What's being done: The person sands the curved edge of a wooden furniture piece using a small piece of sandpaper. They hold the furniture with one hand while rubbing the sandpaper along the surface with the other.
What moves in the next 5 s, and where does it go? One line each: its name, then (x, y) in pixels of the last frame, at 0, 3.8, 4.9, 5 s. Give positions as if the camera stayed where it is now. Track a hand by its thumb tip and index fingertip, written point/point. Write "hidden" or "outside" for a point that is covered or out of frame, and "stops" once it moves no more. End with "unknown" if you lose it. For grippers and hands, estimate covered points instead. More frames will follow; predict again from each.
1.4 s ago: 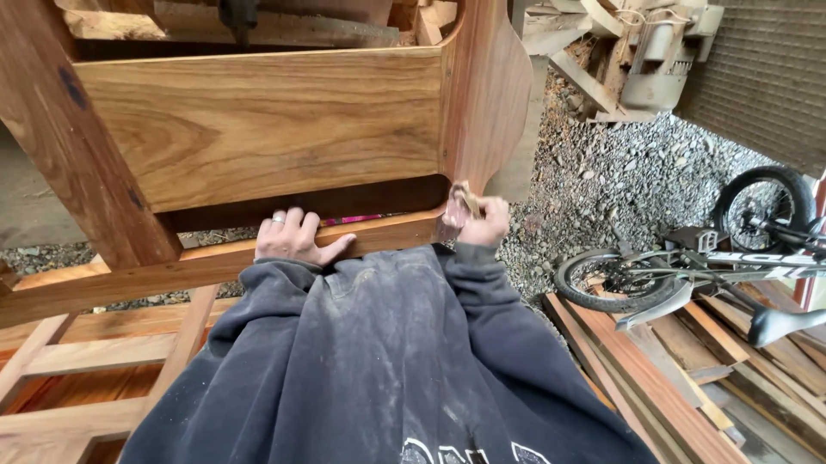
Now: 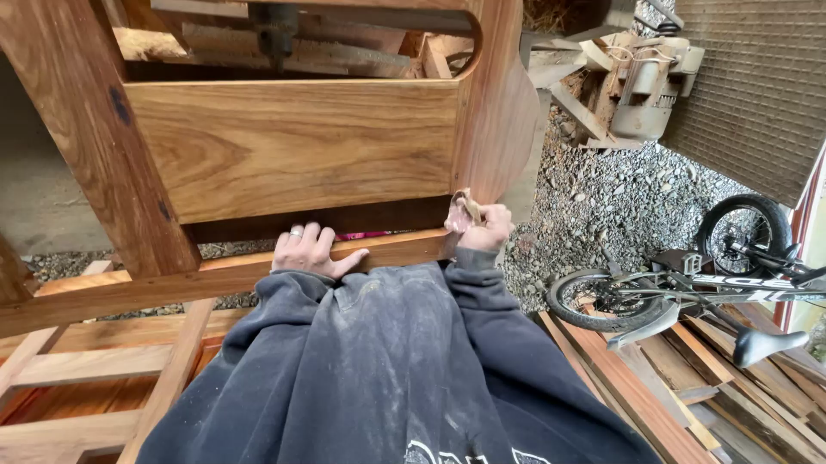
small crumpled piece of sandpaper: (462, 213) (485, 111) (453, 190) (457, 164)
right hand: (462, 197)/(472, 210) (514, 102)/(508, 120) (452, 176)/(464, 190) (458, 150)/(470, 162)

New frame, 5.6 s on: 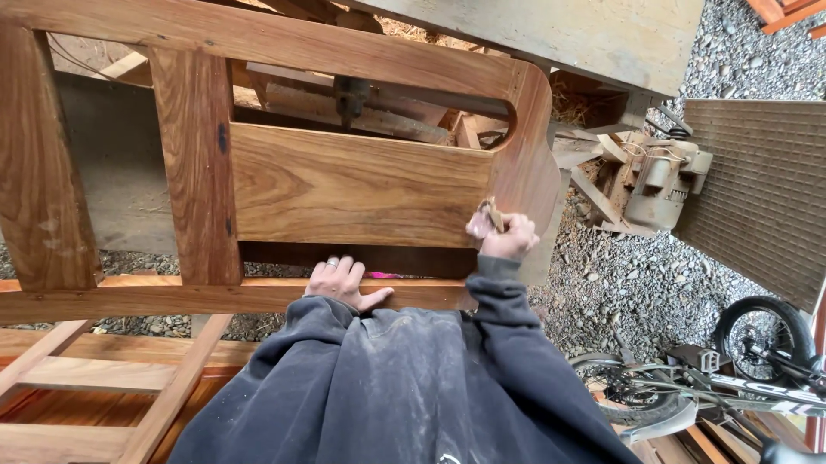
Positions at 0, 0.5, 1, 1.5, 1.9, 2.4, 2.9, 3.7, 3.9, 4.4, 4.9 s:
small crumpled piece of sandpaper: (485, 219) (487, 214) (509, 168) (487, 246) (503, 177) (509, 187) (488, 281) (496, 272) (511, 226) (509, 261) (532, 162)
right hand: (486, 209)/(496, 223) (482, 204)/(496, 218) (506, 164)/(517, 177) (485, 232)/(496, 245) (499, 164)/(512, 181) (509, 177)/(515, 192) (486, 267)/(497, 280) (502, 259)/(504, 275) (511, 213)/(518, 229) (510, 245)/(513, 260) (539, 158)/(541, 170)

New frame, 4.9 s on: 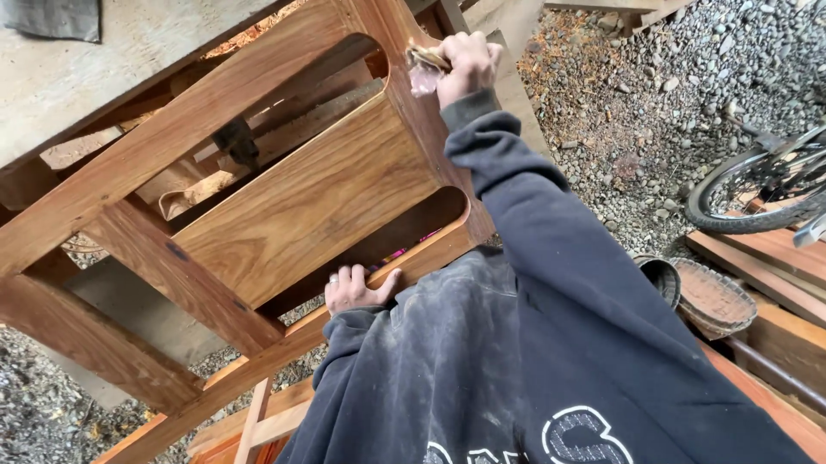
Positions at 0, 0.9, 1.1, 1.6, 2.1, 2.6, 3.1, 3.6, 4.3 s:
small crumpled piece of sandpaper: (425, 68) (431, 77) (469, 159) (436, 59) (441, 71) (435, 72) (431, 91) (434, 81) (450, 83)
right hand: (430, 57)/(441, 68) (437, 63)/(444, 75) (467, 140)/(476, 154) (433, 51)/(454, 63) (465, 63)/(481, 73) (444, 61)/(456, 30) (443, 103)/(441, 104) (421, 115)/(433, 93) (456, 59)/(463, 48)

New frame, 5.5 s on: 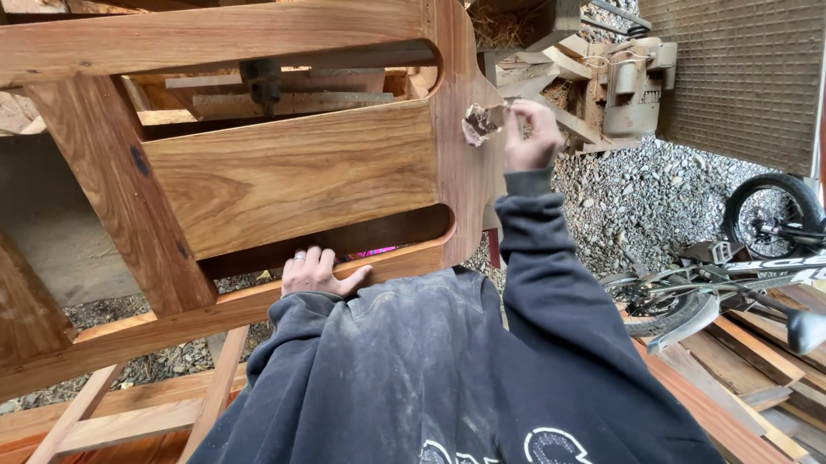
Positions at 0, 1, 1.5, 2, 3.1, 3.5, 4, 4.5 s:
small crumpled piece of sandpaper: (481, 124) (494, 112) (518, 121) (501, 142) (512, 120) (493, 148) (491, 143) (485, 187)
right hand: (504, 112)/(507, 113) (482, 127)/(490, 113) (540, 126)/(531, 122) (492, 151)/(504, 141) (501, 124)/(515, 116) (493, 145)/(508, 126) (503, 141)/(514, 133) (498, 174)/(506, 194)

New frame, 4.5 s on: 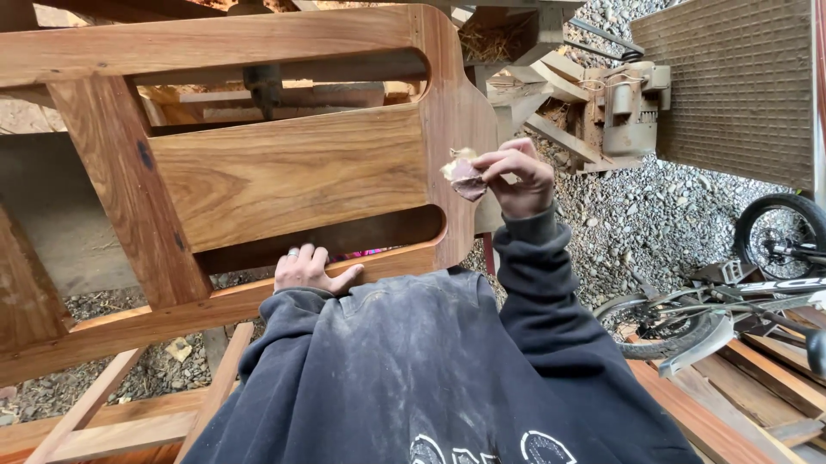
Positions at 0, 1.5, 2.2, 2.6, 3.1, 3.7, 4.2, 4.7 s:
small crumpled piece of sandpaper: (465, 174) (429, 179) (400, 224) (396, 222) (471, 155) (469, 105) (467, 67) hidden
left hand: (360, 265)/(323, 266) (354, 250)/(331, 262) (388, 204)/(401, 208) (392, 215)/(385, 212) (365, 236)/(352, 244) (368, 240)/(344, 244) (363, 237)/(344, 247) (360, 240)/(345, 245)
right hand: (477, 162)/(484, 180) (435, 177)/(439, 163) (411, 245)/(406, 230) (433, 211)/(428, 183) (481, 152)/(476, 159) (459, 148)/(460, 124) (462, 95)/(458, 69) (454, 133)/(447, 112)

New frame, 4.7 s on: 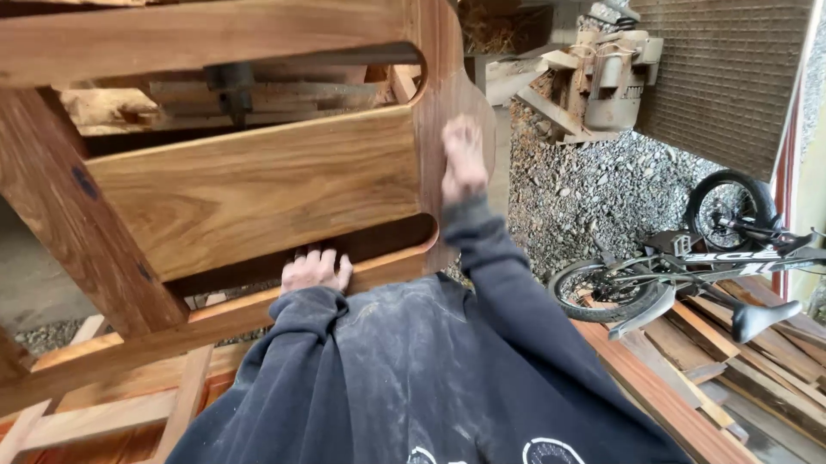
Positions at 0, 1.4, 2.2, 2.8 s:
right hand: (451, 154)/(443, 132) (427, 169)/(413, 148) (429, 135)/(413, 115) (433, 168)/(422, 144)

